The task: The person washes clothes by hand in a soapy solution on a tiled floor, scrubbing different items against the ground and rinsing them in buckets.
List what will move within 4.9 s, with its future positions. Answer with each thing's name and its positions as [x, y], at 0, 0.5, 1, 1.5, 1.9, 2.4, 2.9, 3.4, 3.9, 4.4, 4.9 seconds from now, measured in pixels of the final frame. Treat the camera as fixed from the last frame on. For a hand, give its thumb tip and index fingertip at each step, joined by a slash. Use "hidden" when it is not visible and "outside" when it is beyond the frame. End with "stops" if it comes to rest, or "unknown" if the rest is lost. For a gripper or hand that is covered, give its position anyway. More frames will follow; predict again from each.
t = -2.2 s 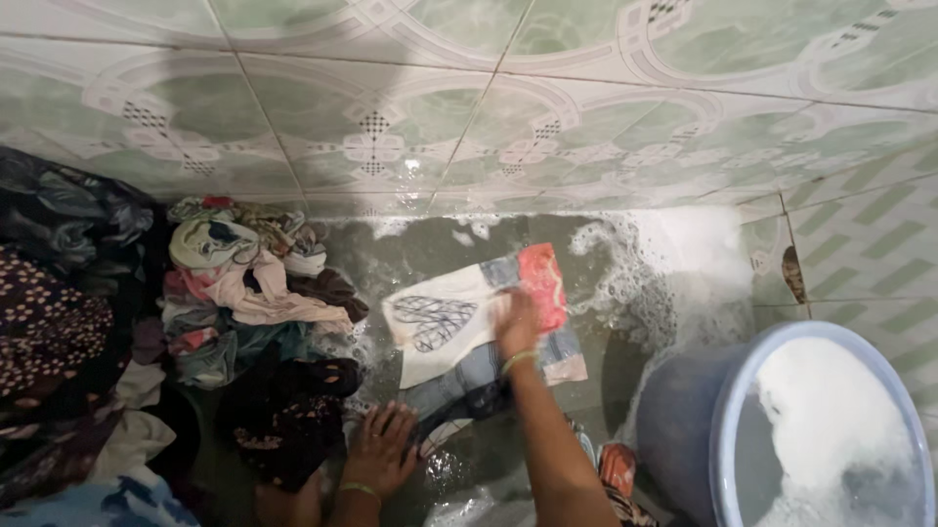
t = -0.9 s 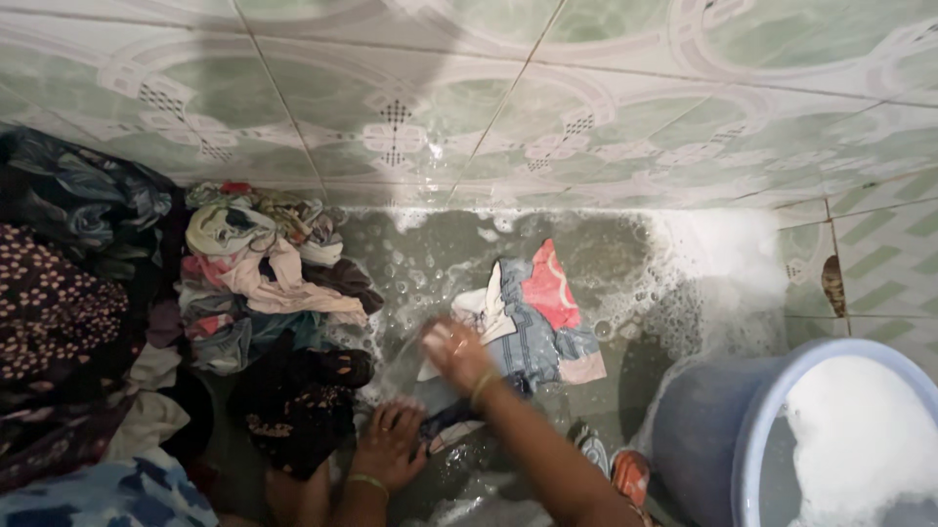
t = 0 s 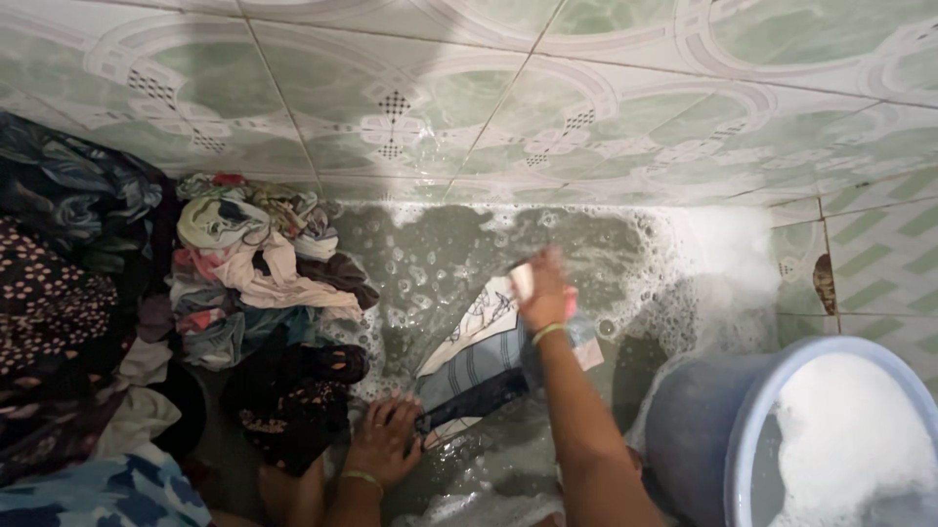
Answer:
white, grey and pink patchwork cloth: [488, 356] [493, 361] [495, 356] [498, 354] [512, 364] [511, 350] [510, 345] [497, 352] [525, 328] [490, 393] [487, 387]
white soap bar: [523, 281] [523, 334] [544, 362] [482, 398] [623, 470] [635, 515] stops
grey-blue oval scrub brush: [584, 456] [584, 456] [584, 456] [584, 456] [584, 456] [501, 405] [516, 386] [591, 347] [612, 389] [536, 402] [479, 438]
left hand: [417, 441]/[414, 402] [416, 446]/[414, 408] [415, 448]/[413, 410] [412, 454]/[410, 415] [419, 445]/[418, 403] [428, 497]/[459, 454] [426, 521]/[466, 465] [417, 520]/[452, 470] [555, 377]/[560, 354] [435, 480]/[465, 473] [433, 489]/[461, 480]
right hand: [514, 284]/[524, 264] [513, 337]/[537, 311] [536, 361]/[565, 355] [477, 399]/[488, 389] [630, 484]/[660, 487] [491, 412]/[532, 389] [487, 422]/[477, 393] [586, 333]/[602, 328] [609, 381]/[639, 376] [528, 413]/[531, 383] [490, 406]/[488, 389]

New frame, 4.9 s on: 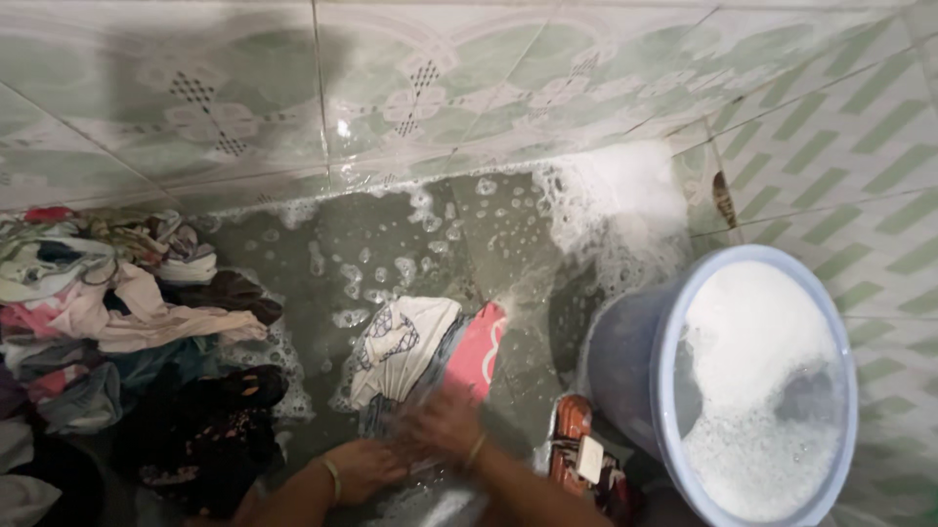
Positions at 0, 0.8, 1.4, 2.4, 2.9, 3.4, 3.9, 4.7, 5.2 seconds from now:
white, grey and pink patchwork cloth: [425, 366] [423, 367] [418, 376] [438, 339] [530, 220] [479, 258] [454, 238] [441, 272] [438, 276]
grey-blue oval scrub brush: [432, 417] [380, 421] [385, 278] [541, 351] [544, 344] [546, 349] [546, 343] [541, 344] [486, 327]
left hand: [385, 479]/[413, 464] [392, 479]/[412, 465] [391, 477]/[412, 461] [427, 399]/[419, 386] [539, 263]/[522, 203] [464, 346]/[452, 309] [436, 322]/[446, 285] [385, 421]/[407, 390] [377, 461]/[403, 409]
right hand: [430, 384]/[426, 368] [379, 409]/[363, 399] [369, 285]/[370, 259] [526, 340]/[559, 339] [525, 337]/[559, 333] [528, 339]/[562, 333] [526, 339]/[561, 332] [524, 336]/[561, 328] [475, 343]/[464, 317]

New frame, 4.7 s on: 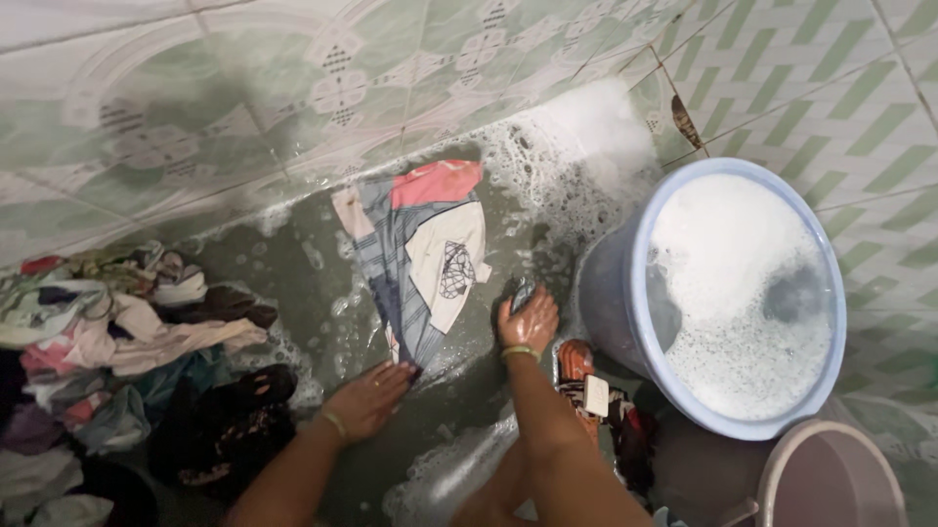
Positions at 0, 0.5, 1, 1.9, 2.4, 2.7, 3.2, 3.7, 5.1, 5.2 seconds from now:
white, grey and pink patchwork cloth: [418, 256] [414, 260] [414, 263] [416, 251] [410, 246] [412, 241] [408, 326] [405, 339] [396, 330] [400, 331]
grey-blue oval scrub brush: [523, 303] [469, 298] [497, 248] [532, 293] [531, 294] [531, 292] [527, 289] [496, 246] [389, 360] [374, 382]
left hand: [391, 403]/[406, 371] [390, 441]/[405, 389] [391, 444]/[407, 391] [441, 372]/[439, 349] [456, 258]/[456, 249] [472, 274]/[451, 250] [400, 437]/[431, 412] [395, 460]/[415, 448] [395, 463]/[414, 445] [392, 461]/[419, 441]
right hand: [509, 301]/[543, 286] [463, 316]/[447, 294] [479, 255]/[483, 236] [517, 299]/[546, 273] [516, 300]/[546, 274] [516, 298]/[547, 270] [515, 290]/[544, 264] [466, 267]/[465, 256] [391, 335]/[379, 313] [365, 353]/[346, 342]

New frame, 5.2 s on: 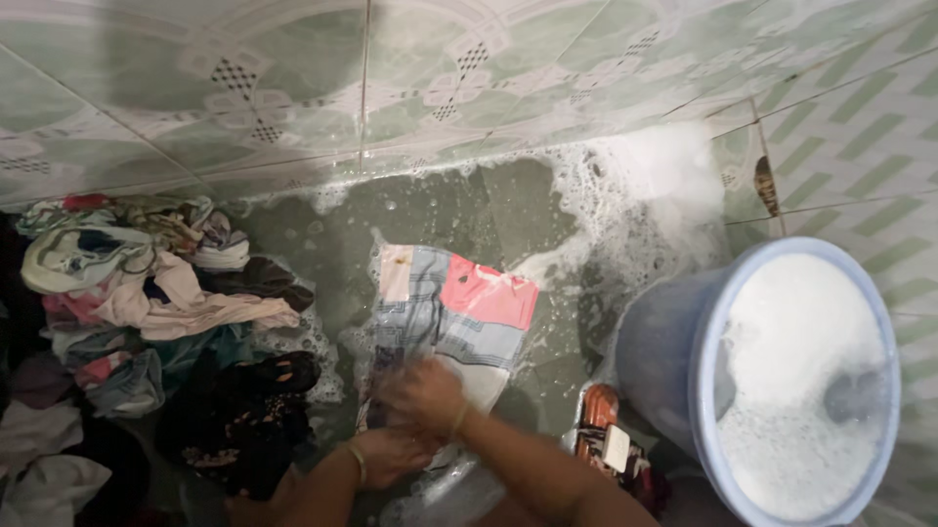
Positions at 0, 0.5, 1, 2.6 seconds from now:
white, grey and pink patchwork cloth: [444, 337] [457, 349] [446, 359] [454, 365]
grey-blue oval scrub brush: [413, 386] [403, 319] [411, 255] [603, 265]
left hand: [407, 467]/[437, 451] [417, 470]/[441, 455] [412, 477]/[425, 464] [417, 479]/[418, 415]
right hand: [408, 354]/[392, 338] [390, 330]/[383, 312] [387, 266]/[392, 242] [576, 256]/[602, 241]

